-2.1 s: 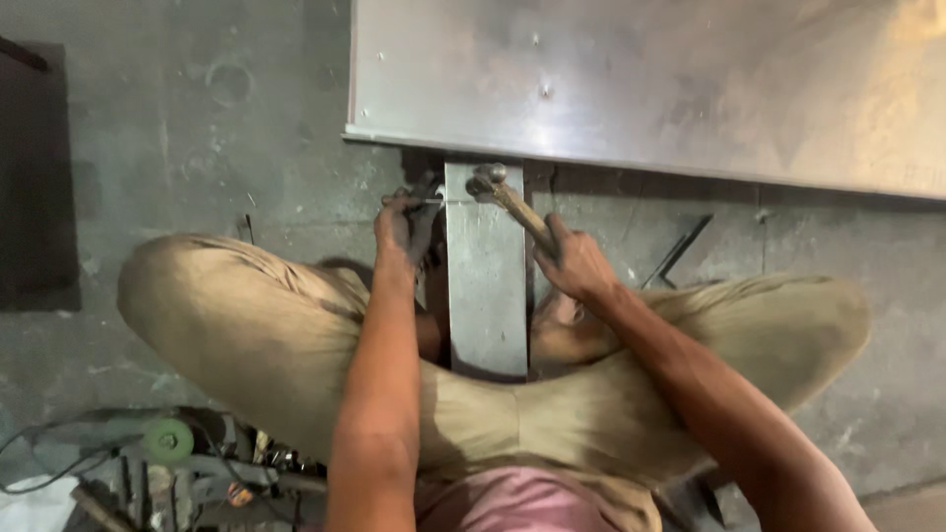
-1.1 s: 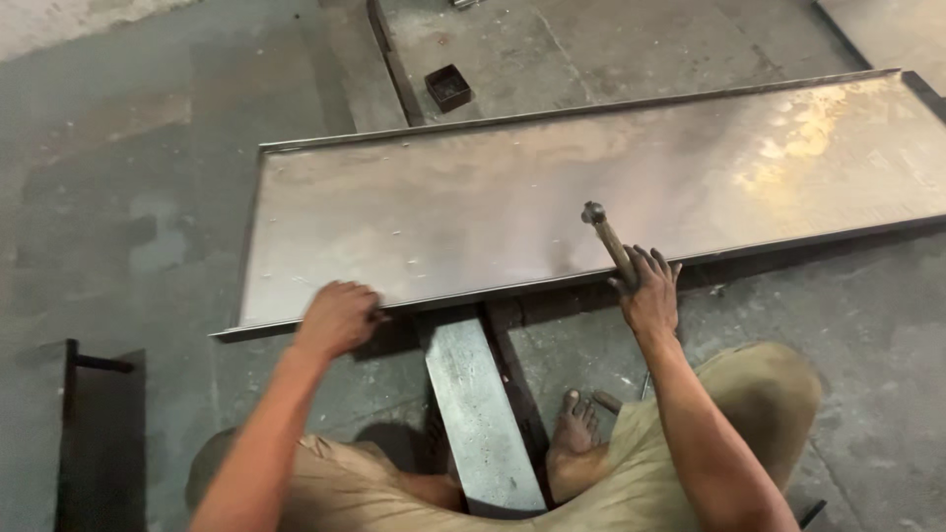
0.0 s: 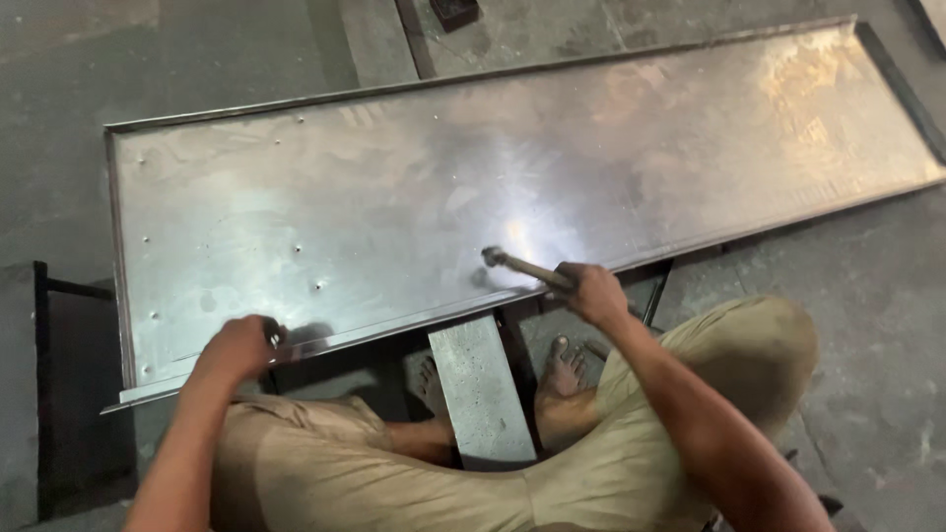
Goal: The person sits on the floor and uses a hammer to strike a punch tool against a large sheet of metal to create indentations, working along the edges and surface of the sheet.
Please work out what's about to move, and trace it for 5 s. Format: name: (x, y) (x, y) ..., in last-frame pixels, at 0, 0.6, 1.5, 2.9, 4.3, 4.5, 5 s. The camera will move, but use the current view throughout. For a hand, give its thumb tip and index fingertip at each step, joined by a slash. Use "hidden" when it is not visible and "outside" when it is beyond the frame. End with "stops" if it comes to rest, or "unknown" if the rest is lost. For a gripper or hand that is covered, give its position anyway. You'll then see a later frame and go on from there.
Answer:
ball-peen hammer with wooden handle: (532, 270) (539, 267) (767, 222) (538, 240) (592, 161) (590, 158) (710, 83)
small orange-handled punch: (273, 338) (450, 231) (488, 235) (485, 242) (457, 141) (455, 151) (468, 151)
long metal sheet with folded edges: (517, 199) (490, 200) stops
left hand: (287, 333)/(276, 329) (461, 233)/(456, 236) (492, 242)/(484, 244) (490, 250)/(487, 246) (460, 145)/(455, 144) (463, 161)/(462, 162) (471, 159)/(464, 164)
right hand: (551, 295)/(557, 279) (545, 295)/(560, 282) (638, 232)/(649, 220) (565, 286)/(576, 263) (588, 215)/(603, 216) (583, 207)/(600, 207) (650, 104)/(656, 113)

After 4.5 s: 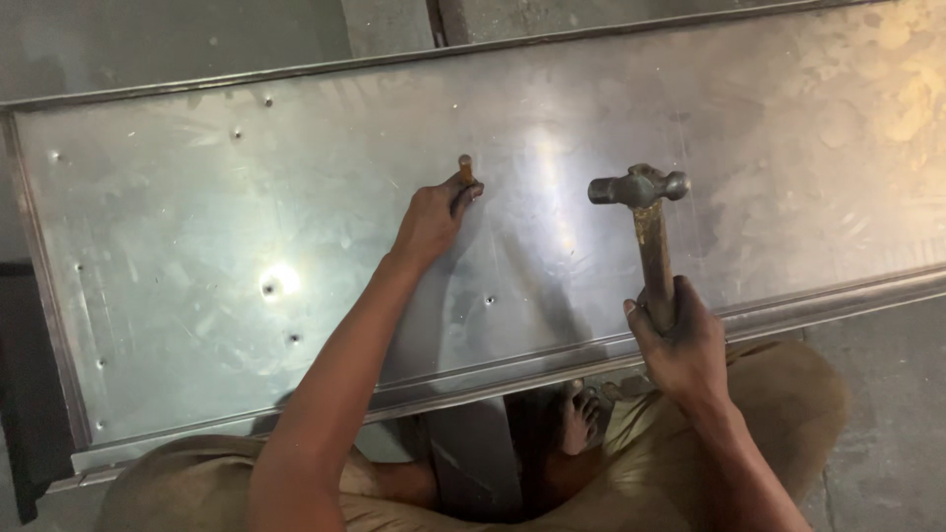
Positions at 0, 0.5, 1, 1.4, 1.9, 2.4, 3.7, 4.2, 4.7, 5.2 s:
ball-peen hammer with wooden handle: (650, 244) (911, 302) (910, 312) (897, 281) (520, 307) (529, 293) (543, 273) outside outside outside
small orange-handled punch: (466, 171) (483, 174) (487, 180) (484, 184) (479, 188) (451, 175) (447, 68) (453, 69) (461, 75) (461, 83)
left hand: (476, 188)/(474, 183) (487, 187)/(476, 186) (487, 191)/(476, 193) (486, 190)/(479, 188) (442, 183)/(443, 173) (431, 178)/(429, 170) (462, 85)/(458, 84) (460, 89)/(460, 89) (468, 96)/(461, 97) (469, 95)/(462, 96)
right hand: (628, 303)/(651, 304) (776, 262)/(779, 265) (785, 251)/(780, 257) (683, 245)/(692, 258) (534, 315)/(538, 308) (466, 177)/(474, 168) (569, 287)/(571, 259) (782, 105)/(795, 92) (730, 43)/outside (591, 100)/(616, 94)

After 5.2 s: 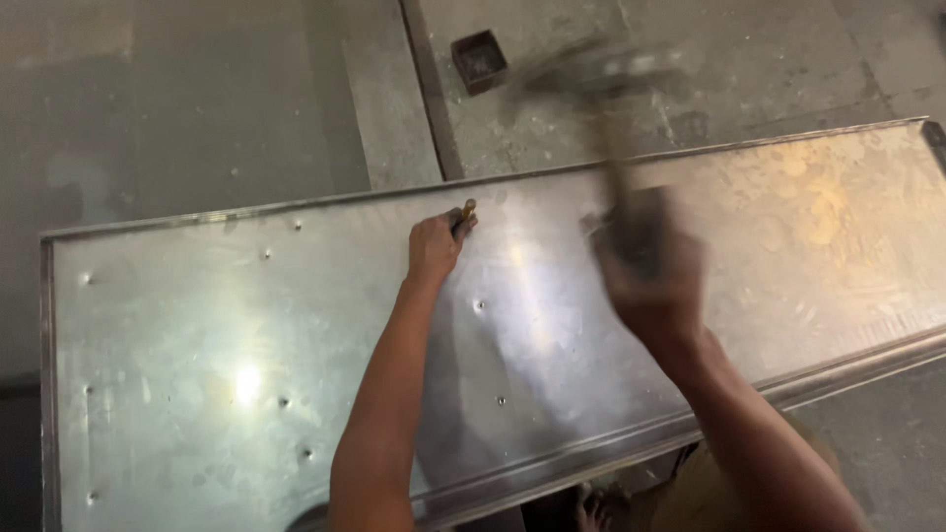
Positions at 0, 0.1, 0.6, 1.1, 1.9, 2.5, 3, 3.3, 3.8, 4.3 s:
ball-peen hammer with wooden handle: (615, 148) (782, 211) (515, 370) (524, 383) (524, 383) (694, 363) (657, 397) (555, 431) (529, 474) (609, 454)
small orange-handled punch: (469, 211) (468, 210) (465, 215) (465, 217) (489, 253) (185, 520) (187, 517) outside outside outside
long metal sheet with folded edges: (520, 313) (520, 313) (520, 313) (520, 313) (520, 313) (509, 332) (485, 316) (399, 321) (325, 360) (337, 360)
left hand: (475, 221)/(467, 220) (475, 221)/(466, 221) (420, 237)/(415, 231) (410, 243)/(402, 245) (485, 270)/(473, 255) (274, 500)/(268, 496) outside/(267, 506) outside outside outside
right hand: (597, 235)/(617, 231) (633, 227)/(651, 221) (524, 401)/(532, 392) (451, 206)/(456, 201) (504, 273)/(511, 252) (693, 419)/(702, 396) (670, 435)/(683, 416) (571, 475)/(579, 455) (560, 484)/(535, 469) (624, 479)/(626, 466)

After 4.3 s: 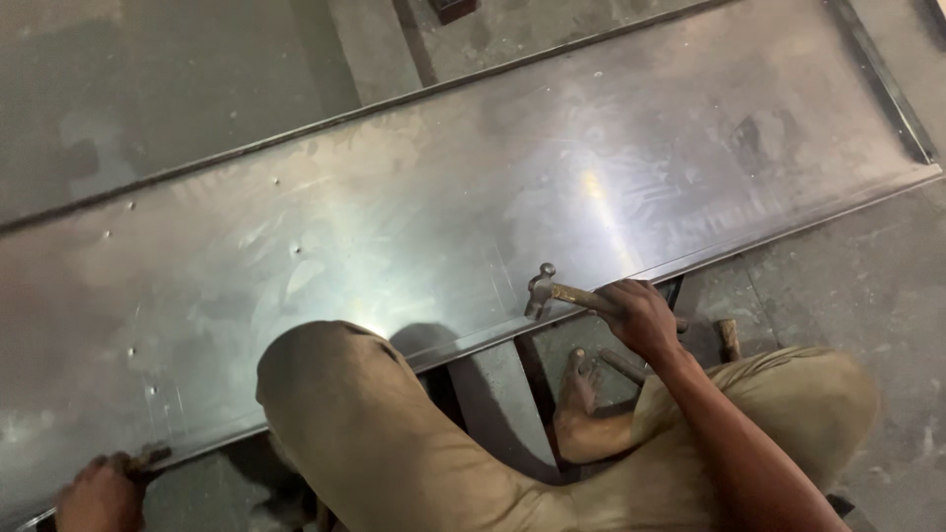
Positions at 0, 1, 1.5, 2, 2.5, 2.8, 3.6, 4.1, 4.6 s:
ball-peen hammer with wooden handle: (587, 300) (573, 348) (646, 267) (705, 222) (812, 304) (614, 233) (583, 237) (563, 273) (580, 266)
small orange-handled punch: (151, 457) (457, 247) (482, 244) (494, 250) (498, 255) (499, 255) (476, 263) (410, 174) (447, 170)
left hand: (144, 476)/(128, 464) (474, 247)/(470, 250) (492, 257)/(492, 256) (495, 262)/(489, 260) (502, 263)/(493, 262) (501, 263)/(494, 260) (500, 255)/(502, 253) (429, 177)/(417, 175) (457, 179)/(457, 182)
right hand: (599, 308)/(599, 297) (563, 383)/(566, 357) (634, 328)/(658, 324) (620, 281)/(630, 281) (622, 284)/(633, 273) (606, 297)/(628, 296) (582, 280)/(596, 273) (577, 314)/(592, 292) (584, 304)/(603, 291)

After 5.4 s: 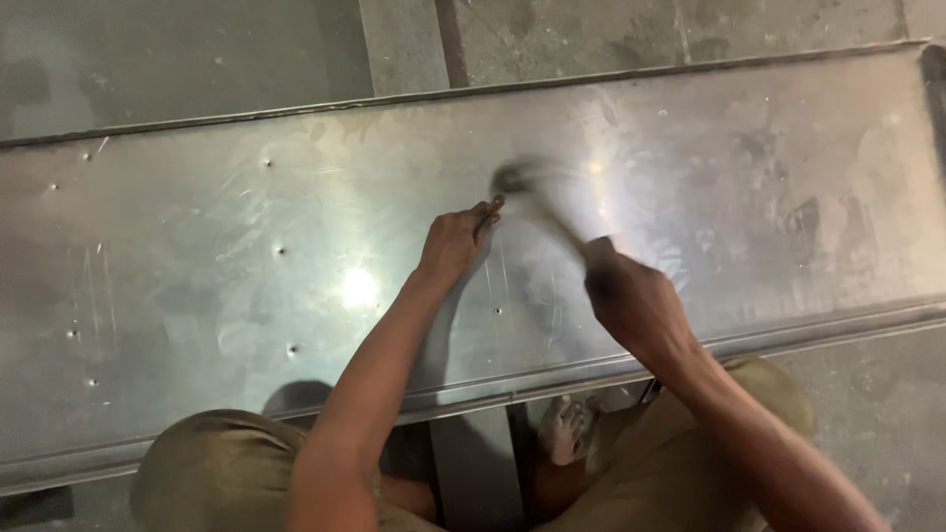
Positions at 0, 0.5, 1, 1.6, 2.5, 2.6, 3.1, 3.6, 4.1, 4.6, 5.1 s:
ball-peen hammer with wooden handle: (559, 226) (562, 217) (552, 233) (642, 192) (635, 195) (645, 176) (546, 100) (532, 105) (550, 166) (535, 323) (522, 455)
small orange-handled punch: (494, 207) (492, 202) (483, 205) (508, 204) (460, 94) (461, 94) (474, 102) (474, 107) (468, 113) (458, 110) (432, 85)
left hand: (494, 217)/(488, 211) (493, 212)/(486, 209) (488, 213)/(480, 205) (490, 208)/(484, 207) (470, 113)/(468, 111) (470, 110)/(469, 108) (474, 114)/(471, 107) (475, 119)/(470, 113) (470, 122)/(461, 112) (484, 98)/(482, 107) (442, 72)/(440, 85)
right hand: (603, 274)/(610, 270) (606, 271)/(608, 265) (583, 271)/(598, 263) (631, 253)/(654, 253) (627, 251)/(651, 251) (636, 235)/(663, 235) (580, 156)/(590, 136) (560, 152)/(576, 136) (571, 212)/(588, 199) (556, 427)/(561, 413) (627, 361)/(616, 365)

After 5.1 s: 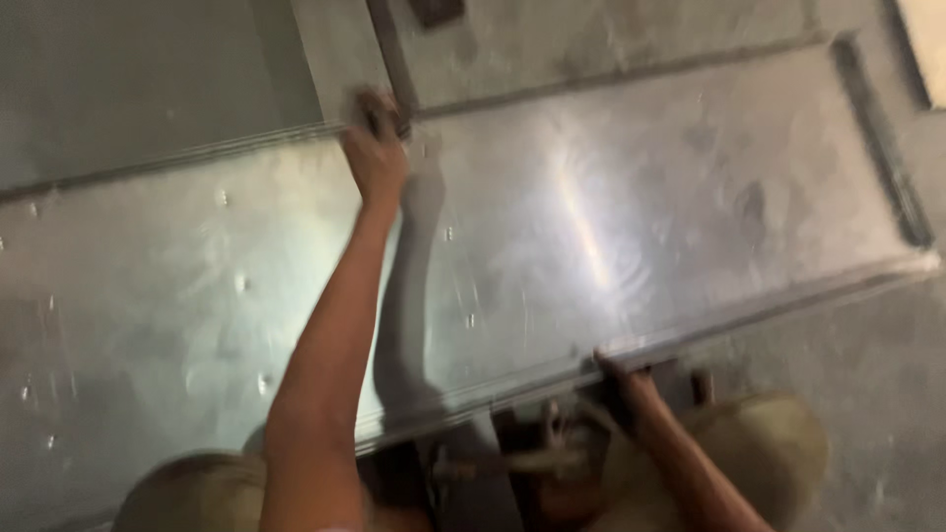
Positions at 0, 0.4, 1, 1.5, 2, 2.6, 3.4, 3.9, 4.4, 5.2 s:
ball-peen hammer with wooden handle: (510, 461) (510, 461) (510, 461) (558, 413) (552, 408) (553, 428) (510, 475) (519, 480) stops
small orange-handled punch: (375, 106) (416, 265) (466, 336) (479, 346) (488, 360) (477, 361) (477, 364) (477, 349) (478, 334) hidden
left hand: (382, 92)/(384, 106) (431, 281)/(428, 277) (479, 348)/(474, 342) (487, 361)/(481, 351) (490, 370)/(487, 360) (480, 367)/(482, 355) (432, 346)/(425, 344) (424, 350)/(412, 353) (454, 378)/(441, 336) (138, 530)/(134, 487)
right hand: (603, 354)/(593, 359) (602, 330)/(597, 329) (571, 358)/(560, 369) (593, 461)/(611, 442) (589, 457)/(606, 444) (587, 472)/(600, 443) (532, 478)/(533, 444) (464, 361)/(460, 351) (479, 352)/(477, 340) (675, 315)/(665, 313)

